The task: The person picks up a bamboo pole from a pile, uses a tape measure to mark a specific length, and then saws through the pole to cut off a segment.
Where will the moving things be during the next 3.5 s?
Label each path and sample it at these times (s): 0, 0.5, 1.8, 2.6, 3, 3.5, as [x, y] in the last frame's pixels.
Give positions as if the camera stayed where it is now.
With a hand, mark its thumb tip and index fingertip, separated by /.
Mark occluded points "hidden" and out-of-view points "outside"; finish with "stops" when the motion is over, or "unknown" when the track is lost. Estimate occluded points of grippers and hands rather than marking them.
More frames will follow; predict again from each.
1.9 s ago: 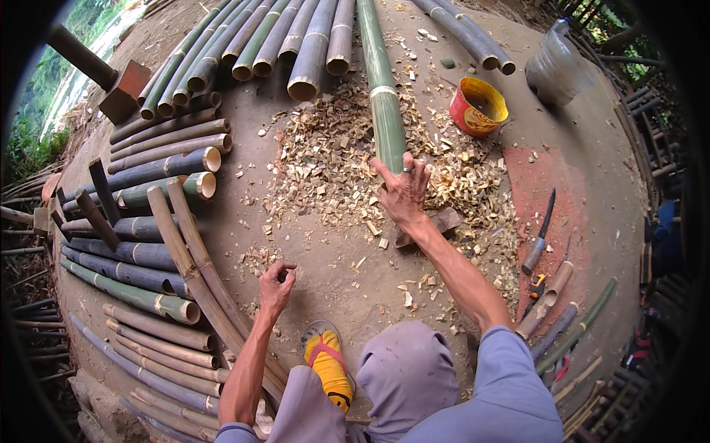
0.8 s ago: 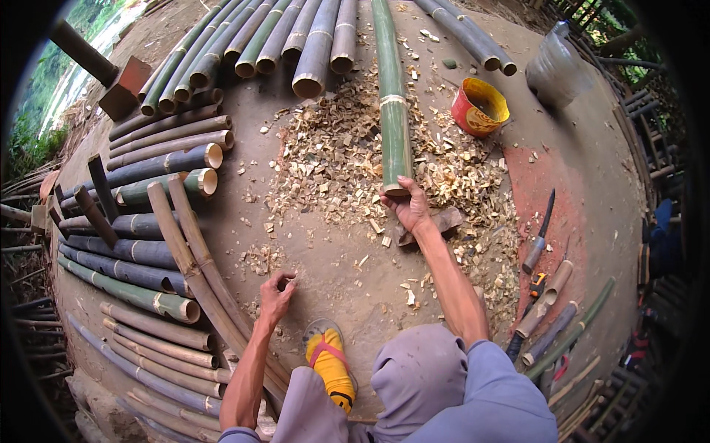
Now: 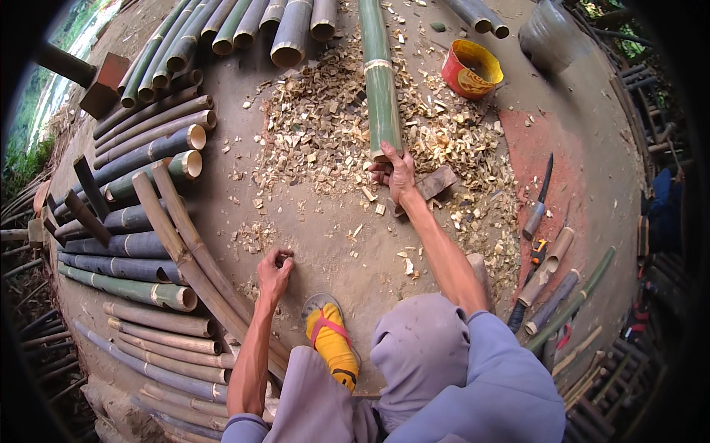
long green bamboo pole: [378, 69] [375, 60] [492, 150] [497, 222] [461, 241] [448, 234]
left hand: [290, 260]/[289, 255] [289, 259]/[289, 254] [484, 234]/[483, 243] [497, 273]/[477, 265] [472, 313]/[460, 303] [464, 317]/[451, 309]
right hand: [385, 144]/[386, 144] [382, 144]/[384, 144] [485, 267]/[463, 251] [506, 318]/[457, 336] [470, 331]/[433, 322] [427, 358]/[460, 338]

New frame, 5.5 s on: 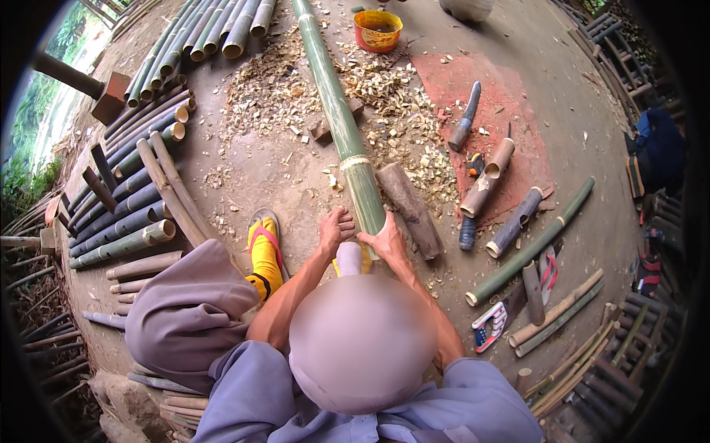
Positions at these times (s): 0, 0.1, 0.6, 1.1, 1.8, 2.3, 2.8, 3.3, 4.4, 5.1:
long green bamboo pole: [342, 124] [341, 124] [342, 124] [344, 132] [346, 133] [355, 154] stops
orange and black tape measure: [475, 165] [475, 165] [475, 165] [475, 165] [475, 165] [475, 165] [475, 165] [475, 165] [346, 200] [343, 233]
left hand: [341, 206]/[347, 211] [342, 206]/[348, 212] [342, 208]/[348, 214] [338, 206]/[346, 212] [325, 143]/[320, 119] [281, 141]/[284, 127] [244, 247]/[247, 231] [281, 239]/[280, 229] [357, 200]/[361, 193] [347, 251]/[348, 225]
right hand: [362, 235]/[384, 212] [362, 236]/[384, 212] [363, 236]/[384, 212] [371, 268]/[394, 244] [378, 294]/[401, 271] [414, 265]/[427, 251] [425, 256]/[432, 245] [443, 239]/[449, 229] [341, 221]/[353, 183] [354, 227]/[356, 225]

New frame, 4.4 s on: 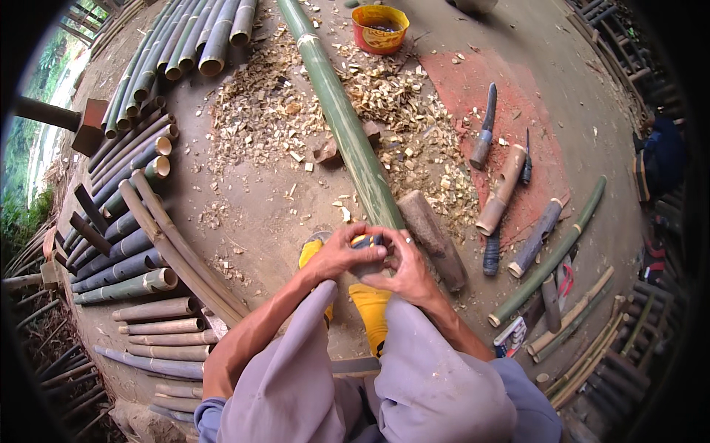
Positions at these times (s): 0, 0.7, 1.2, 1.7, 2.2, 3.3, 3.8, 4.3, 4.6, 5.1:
orange and black tape measure: [367, 243] [365, 280] [362, 288] [368, 288] [362, 222] [350, 149] [354, 151] [355, 152] [353, 152] [343, 160]
curved knife with dark wrapped handle: [491, 253] [491, 253] [491, 253] [491, 253] [491, 253] [497, 282] [401, 211] [400, 212] [400, 213] [472, 199]
left hand: [384, 252]/[384, 236] [372, 298]/[371, 269] [359, 308]/[368, 276] [365, 297]/[371, 276] [373, 234]/[373, 216] [357, 162]/[357, 140] [357, 163]/[356, 142] [356, 162]/[356, 141] [355, 163]/[355, 142] [350, 171]/[343, 160]
right hand: [367, 275]/[377, 230] [380, 275]/[381, 271] [372, 302]/[381, 290] [390, 313]/[399, 315] [426, 348]/[425, 350] [491, 276]/[498, 266] [402, 218]/[406, 210] [399, 219]/[403, 211] [402, 217]/[406, 212] [470, 192]/[481, 170]

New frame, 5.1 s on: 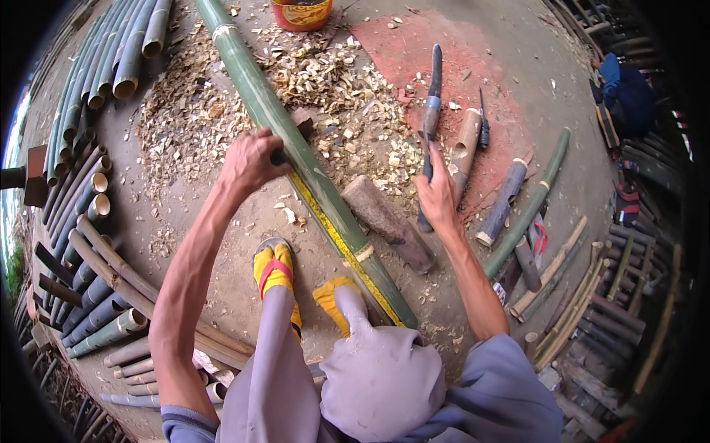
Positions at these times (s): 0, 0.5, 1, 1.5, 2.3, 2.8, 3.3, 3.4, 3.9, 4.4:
long green bamboo pole: [297, 155] [297, 155] [305, 162] [308, 164] [335, 212] [332, 214] [311, 183] [315, 195] [326, 211] [314, 192]
orange and black tape measure: [277, 156] [226, 238] [229, 244] [266, 238] [267, 249] [272, 253] [269, 257] [270, 256] [289, 243] [305, 192]
curved knife with dark wrapped handle: [427, 177] [406, 97] [401, 101] stops
left hand: [285, 168]/[277, 157] [239, 239]/[234, 241] [216, 221]/[231, 225] [251, 214]/[266, 219] [254, 225]/[266, 230] [256, 232]/[271, 236] [254, 236]/[269, 238] [254, 236]/[269, 238] [275, 221]/[288, 219] [295, 167]/[308, 167]
right hand: [423, 169]/[433, 143] [399, 91]/[410, 74] [330, 230]/[345, 187] [350, 259]/[368, 223] [437, 386]/[448, 365] [367, 282]/[383, 247] [350, 264]/[370, 220] [372, 294]/[391, 254] [417, 360]/[433, 336] [422, 329]/[433, 307]

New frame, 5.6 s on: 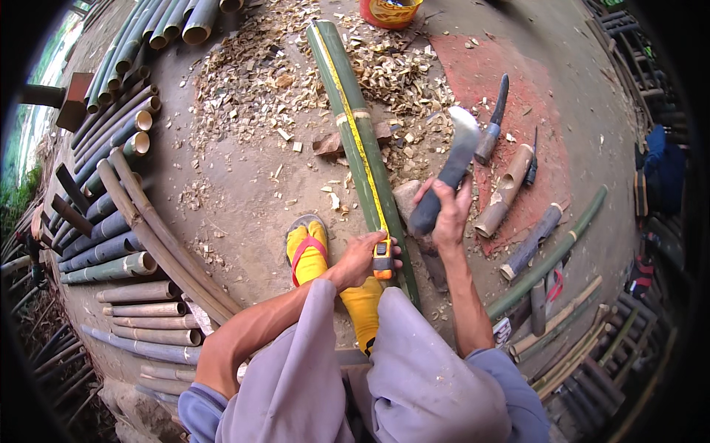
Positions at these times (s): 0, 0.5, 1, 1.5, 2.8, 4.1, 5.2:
orange and black tape measure: [383, 258] [379, 257] [379, 258] [379, 259] [346, 244] [380, 253] [366, 224]
curved knife with dark wrapped handle: [449, 172] [408, 227] [405, 231] [404, 231] [463, 110] [463, 110] [400, 79]
left hand: [383, 231]/[394, 242] [381, 230]/[392, 242] [381, 230]/[391, 242] [380, 230]/[390, 241] [339, 218]/[348, 220] [376, 226]/[388, 233] [365, 197]/[378, 205]
right hand: [441, 179]/[446, 165] [406, 233]/[414, 228] [400, 237]/[408, 233] [402, 235]/[409, 231] [380, 255]/[400, 221] [410, 234]/[420, 206] [396, 75]/[397, 71]

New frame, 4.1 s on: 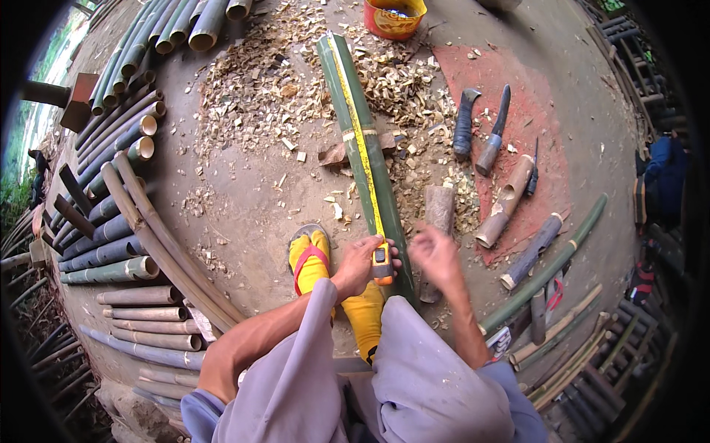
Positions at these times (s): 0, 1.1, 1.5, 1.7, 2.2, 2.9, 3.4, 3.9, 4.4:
orange and black tape measure: [382, 262] [369, 234] [367, 236] [366, 237] [367, 240] [373, 240] [380, 264] stops
curved knife with dark wrapped handle: [465, 122] [404, 90] [373, 81] [367, 82] [364, 83] [410, 133] [404, 211] [399, 209] [398, 212]
left hand: [378, 236]/[390, 243] [368, 207]/[381, 215] [368, 210]/[382, 220] [368, 211]/[382, 221] [368, 213]/[382, 223] [370, 212]/[385, 222] [381, 235]/[393, 248] stops
right hand: [411, 244]/[422, 216] [400, 86]/[401, 83] [366, 79]/[370, 80] [361, 79]/[365, 79] [359, 80]/[362, 80] [407, 129]/[407, 129] [401, 210]/[408, 207] [396, 210]/[403, 207] [393, 213]/[401, 209]

